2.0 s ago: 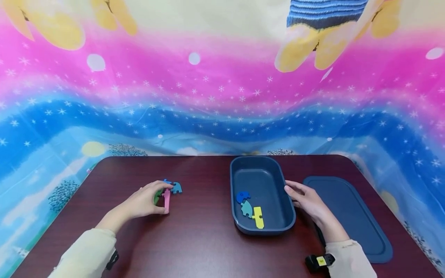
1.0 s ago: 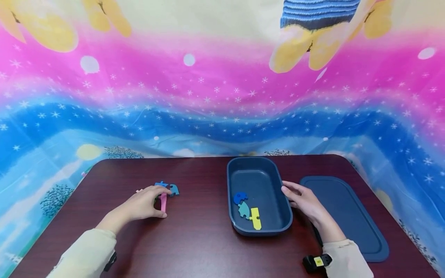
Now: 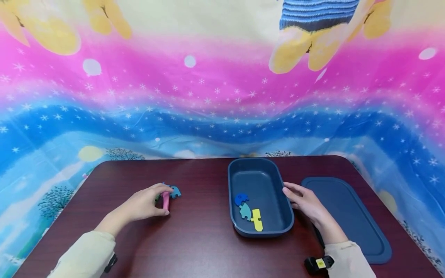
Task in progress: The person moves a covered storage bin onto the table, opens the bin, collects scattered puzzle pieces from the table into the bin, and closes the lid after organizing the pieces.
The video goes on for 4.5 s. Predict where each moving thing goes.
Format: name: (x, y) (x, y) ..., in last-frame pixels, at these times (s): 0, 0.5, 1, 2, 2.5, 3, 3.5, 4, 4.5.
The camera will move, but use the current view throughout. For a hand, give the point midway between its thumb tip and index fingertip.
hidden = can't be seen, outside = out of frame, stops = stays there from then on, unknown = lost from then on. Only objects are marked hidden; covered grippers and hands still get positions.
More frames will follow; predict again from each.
long pink puzzle piece: (166, 201) (168, 200) (173, 196) (184, 198) (192, 195) (204, 192) (220, 192) (232, 191) (235, 188)
left hand: (173, 203) (175, 202) (180, 198) (189, 198) (198, 195) (211, 193) (226, 194) (238, 193) (241, 190)

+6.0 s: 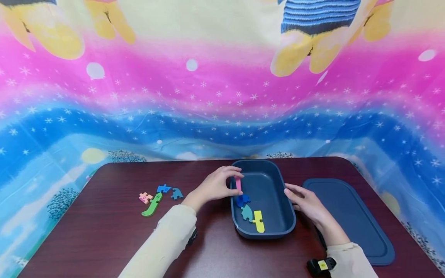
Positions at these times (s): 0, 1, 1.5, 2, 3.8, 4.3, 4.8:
left hand: (245, 186) (233, 181) (219, 181) (204, 183) (181, 196) stops

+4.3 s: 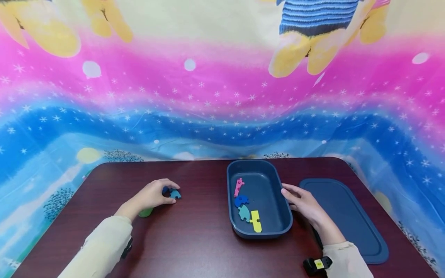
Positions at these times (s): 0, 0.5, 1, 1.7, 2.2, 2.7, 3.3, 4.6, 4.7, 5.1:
dark teal puzzle piece: (175, 194) (177, 195) (182, 191) (193, 190) (201, 189) (216, 187) (234, 187) (258, 197) stops
left hand: (179, 196) (181, 197) (187, 195) (197, 193) (206, 192) (221, 190) (240, 190) (265, 200) stops

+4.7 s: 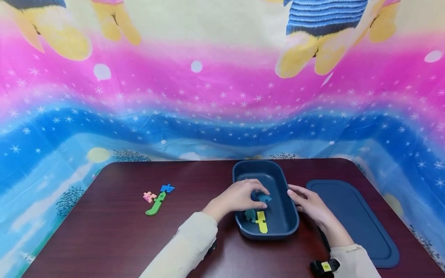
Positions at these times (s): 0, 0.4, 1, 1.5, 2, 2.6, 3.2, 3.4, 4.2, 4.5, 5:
left hand: (271, 202) (271, 202) (270, 201) (266, 199) (259, 193) (244, 185) (225, 186) (219, 188) (193, 191) (183, 191) (170, 192)

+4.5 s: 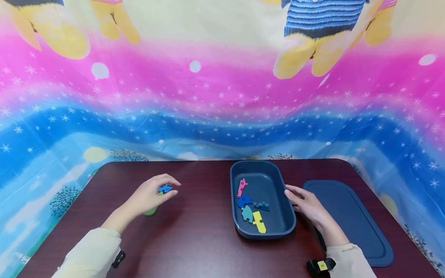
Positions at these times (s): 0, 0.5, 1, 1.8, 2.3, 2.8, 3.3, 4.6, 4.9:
pink and peach puzzle piece: (146, 196) (146, 196) (146, 196) (146, 196) (147, 197) (147, 196) (146, 194) (157, 189) (162, 189)
left hand: (180, 190) (168, 192) (160, 195) (152, 195) (151, 197) (152, 197) (151, 196) (160, 190) (167, 191)

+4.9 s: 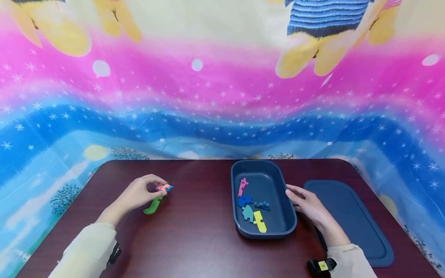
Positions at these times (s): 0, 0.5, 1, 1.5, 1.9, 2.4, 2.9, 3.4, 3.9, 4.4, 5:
pink and peach puzzle piece: (163, 188) (176, 188) (188, 190) (202, 190) (215, 191) (228, 193) (239, 196) (248, 201) (257, 207) (267, 211) (273, 215)
left hand: (168, 190) (181, 190) (192, 193) (206, 193) (220, 195) (232, 196) (244, 199) (253, 204) (263, 210) (273, 213) (279, 218)

